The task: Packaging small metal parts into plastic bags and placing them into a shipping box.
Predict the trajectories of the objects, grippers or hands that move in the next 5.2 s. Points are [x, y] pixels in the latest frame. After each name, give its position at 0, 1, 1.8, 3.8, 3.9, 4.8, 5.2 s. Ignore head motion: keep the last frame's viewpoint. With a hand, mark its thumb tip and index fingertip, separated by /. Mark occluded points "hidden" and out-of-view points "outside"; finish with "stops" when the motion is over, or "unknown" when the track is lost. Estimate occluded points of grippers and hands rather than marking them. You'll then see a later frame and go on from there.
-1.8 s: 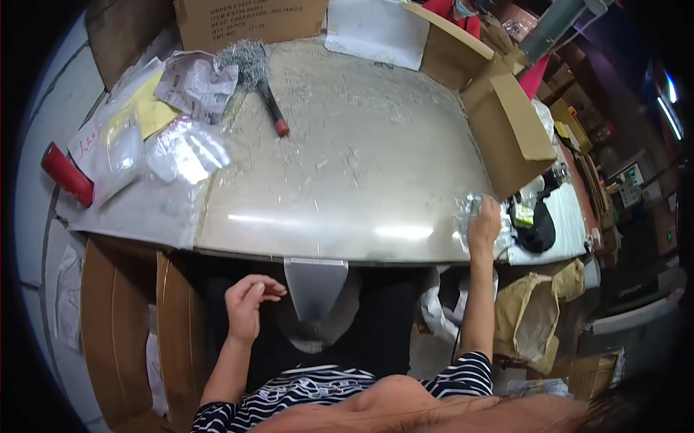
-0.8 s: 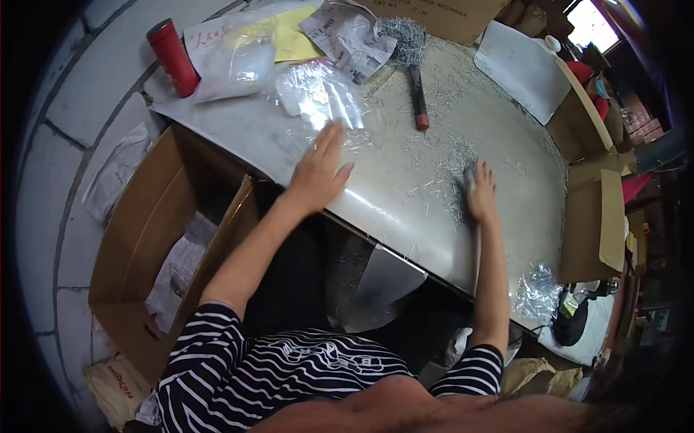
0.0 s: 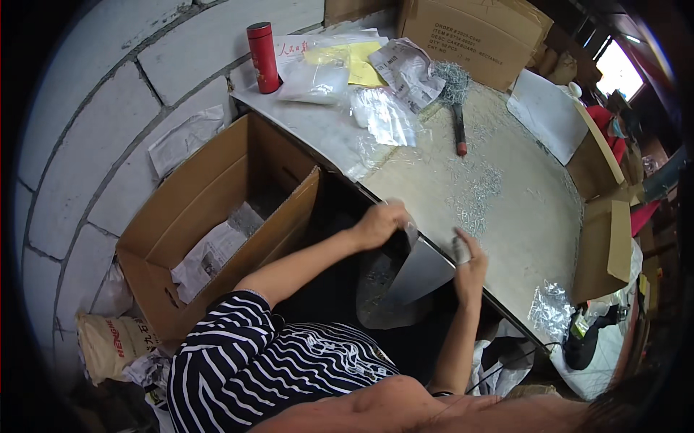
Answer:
small clear plastic bag: [408, 226] [392, 297] [392, 301] [381, 304] [382, 303] [386, 272] [379, 266]
left hand: [405, 221]/[404, 223] [384, 291]/[382, 284] [392, 268]/[405, 285] [386, 304]/[394, 302] [387, 300]/[394, 301] [387, 261]/[393, 257] [382, 253]/[388, 251]
right hand: [451, 244]/[459, 230] [436, 294]/[435, 288] [431, 234]/[441, 215] [410, 305]/[418, 290] [407, 306]/[415, 291] [394, 281]/[396, 272] [383, 279]/[386, 269]

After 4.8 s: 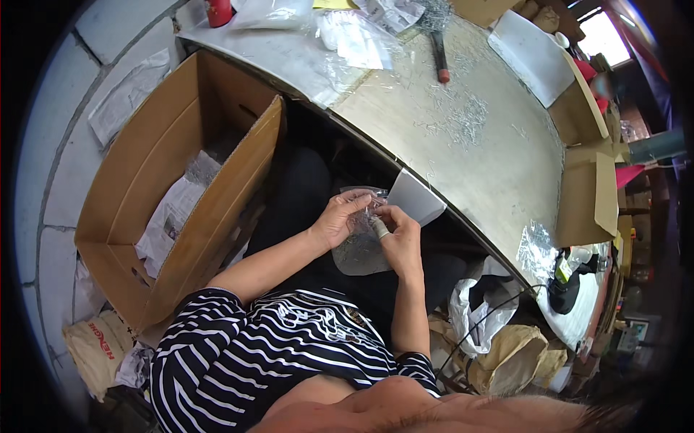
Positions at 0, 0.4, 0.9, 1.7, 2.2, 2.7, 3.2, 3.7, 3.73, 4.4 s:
small clear plastic bag: [365, 211] [356, 204] [358, 209] [362, 214] [356, 207] [361, 210] [377, 221] [505, 237] [512, 238] [534, 247]
left hand: [366, 199]/[372, 193] [359, 189]/[365, 187] [358, 193]/[367, 193] [355, 192]/[371, 195] [354, 194]/[367, 185] [358, 200]/[371, 192] [369, 211]/[380, 199] [354, 202]/[372, 206] [357, 204]/[374, 208] [376, 99]/[371, 68]
right hand: [376, 220]/[378, 210] [365, 219]/[366, 207] [364, 221]/[366, 213] [372, 219]/[371, 210] [392, 208]/[386, 203] [388, 219]/[388, 217] [387, 218]/[385, 216] [513, 236]/[512, 237] [518, 237]/[518, 237] [465, 124]/[478, 112]

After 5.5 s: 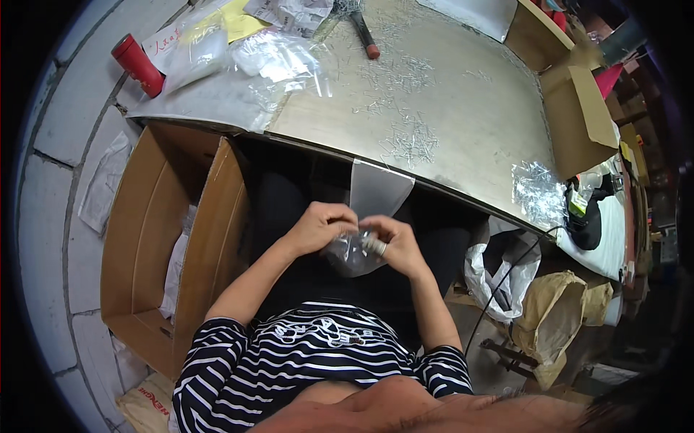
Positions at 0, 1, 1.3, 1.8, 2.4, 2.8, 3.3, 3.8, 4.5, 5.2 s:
small clear plastic bag: [352, 248] [359, 243] [356, 240] [355, 242] [356, 239] [360, 237] [366, 252] [482, 193] [531, 185] [531, 185]
small clear plastic bag: hidden hidden hidden hidden hidden hidden hidden hidden [299, 80] [342, 145]
left hand: [352, 229]/[354, 227] [347, 201]/[363, 208] [331, 198]/[359, 223] [360, 249]/[368, 235] [355, 253]/[364, 239] [358, 253]/[367, 236] [361, 262]/[372, 250] [358, 237]/[368, 237] [316, 110]/[303, 87] [336, 145]/[334, 155]
right hand: [362, 237]/[360, 224] [385, 136]/[390, 115] [403, 195]/[396, 171] [378, 246]/[364, 229] [380, 162]/[370, 137] [385, 230]/[374, 212] [386, 231]/[385, 214] [485, 196]/[486, 193] [468, 102]/[470, 84] [410, 143]/[417, 121]

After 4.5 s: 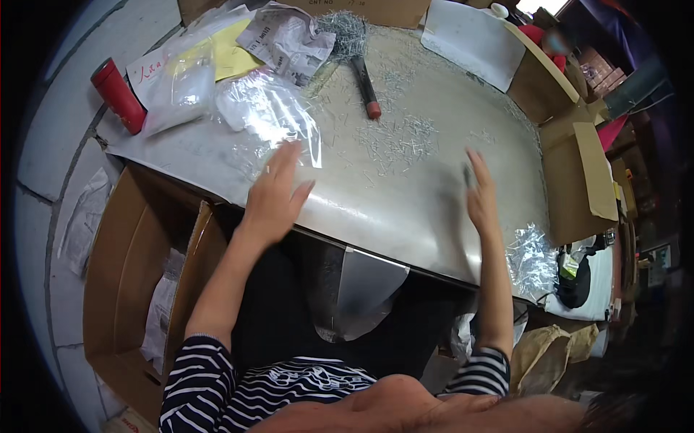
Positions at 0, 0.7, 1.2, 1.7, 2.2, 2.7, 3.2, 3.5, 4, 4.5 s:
small clear plastic bag: [291, 148] [334, 231] [354, 323] [348, 307] [343, 308] [345, 315] [345, 326] [351, 316] [345, 316] [338, 331]
left hand: [307, 185]/[295, 157] [328, 231]/[326, 240] [345, 306]/[350, 301] [340, 305]/[334, 294] [347, 288]/[349, 283] [319, 271]/[344, 300] [347, 313]/[355, 306] [349, 316]/[352, 306] [332, 325]/[337, 316] [340, 321]/[341, 323]
right hand: [469, 173]/[473, 153] [409, 232]/[417, 205] [362, 313]/[361, 307] [395, 294]/[393, 285] [431, 213]/[429, 190] [400, 296]/[393, 276] [363, 321]/[351, 310] [388, 204]/[395, 179] [386, 304]/[373, 284] [350, 320]/[346, 306]

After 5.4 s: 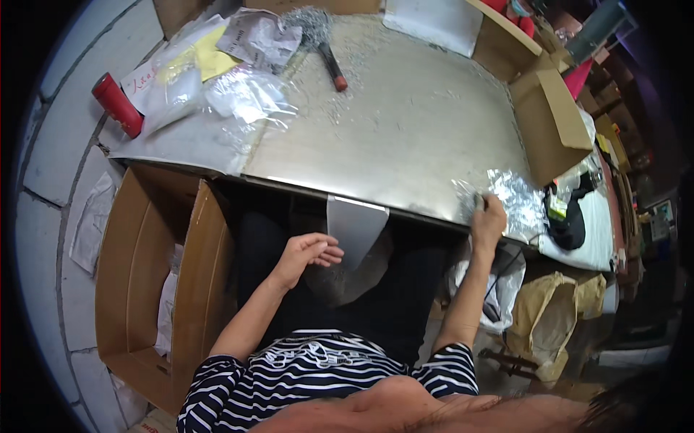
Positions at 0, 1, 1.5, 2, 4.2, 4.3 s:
small clear plastic bag: [471, 198] [493, 198] stops
small clear plastic bag: hidden [293, 178] [339, 270] [336, 268] [440, 210] [462, 201]
left hand: [324, 241]/[336, 241] [294, 179]/[290, 184] [334, 257]/[336, 256] [337, 252]/[333, 237] [329, 235]/[339, 228] [327, 230]/[338, 226]
right hand: [482, 202]/[485, 199] [384, 143]/[383, 124] [344, 264]/[342, 251] [409, 177]/[417, 165] [446, 201]/[449, 201] [460, 201]/[463, 200]

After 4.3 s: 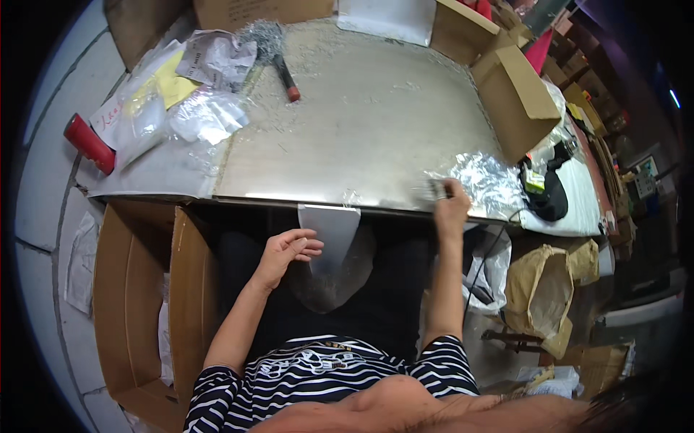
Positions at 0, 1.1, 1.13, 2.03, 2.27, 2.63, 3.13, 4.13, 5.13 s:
small clear plastic bag: [432, 189] [458, 185] [458, 185] [458, 185] [458, 185] [458, 185] [458, 185] [458, 185] hidden
small clear plastic bag: hidden [236, 147] [237, 153] [262, 191] [322, 259] [309, 304] [319, 272] [325, 287] [440, 190]
left hand: [302, 239]/[312, 233] [271, 169]/[250, 142] [275, 177]/[255, 149] [267, 199]/[265, 202] [314, 239]/[316, 237] [310, 293]/[306, 290] [313, 256]/[309, 244] [328, 291]/[330, 276] [299, 249]/[315, 251]
right hand: [431, 190]/[434, 189] [323, 103]/[332, 86] [327, 112]/[334, 93] [342, 191]/[342, 174] [322, 244]/[321, 223] [328, 297]/[329, 292] [370, 187]/[371, 165] [336, 285]/[324, 272] [449, 193]/[455, 176]

